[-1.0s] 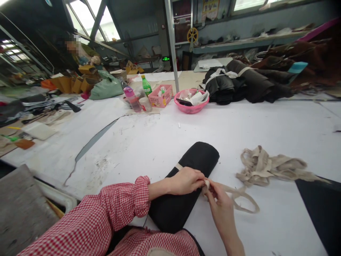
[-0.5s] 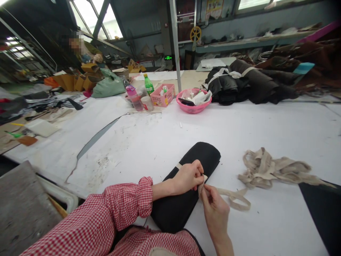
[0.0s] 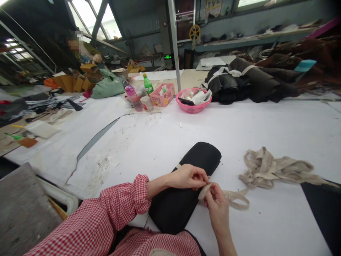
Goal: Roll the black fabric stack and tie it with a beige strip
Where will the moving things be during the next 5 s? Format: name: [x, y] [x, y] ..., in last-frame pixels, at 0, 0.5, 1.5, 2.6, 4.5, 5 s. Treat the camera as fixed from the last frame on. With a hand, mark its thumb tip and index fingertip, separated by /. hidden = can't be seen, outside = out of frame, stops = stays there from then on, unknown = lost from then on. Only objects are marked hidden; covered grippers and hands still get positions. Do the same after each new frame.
left hand: [206, 185]/[208, 185] [202, 185]/[203, 186] [203, 188]/[202, 184] [199, 189]/[199, 187] [174, 158]/[170, 163] unknown

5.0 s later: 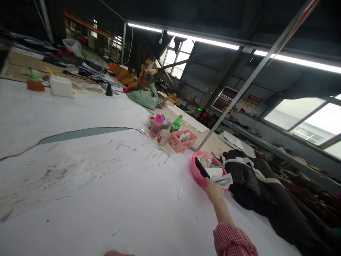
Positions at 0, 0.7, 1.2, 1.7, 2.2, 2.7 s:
small pink thread snips: hidden [230, 219] hidden outside hidden hidden
right hand: [204, 186]/[207, 182] [227, 229]/[229, 240] unknown

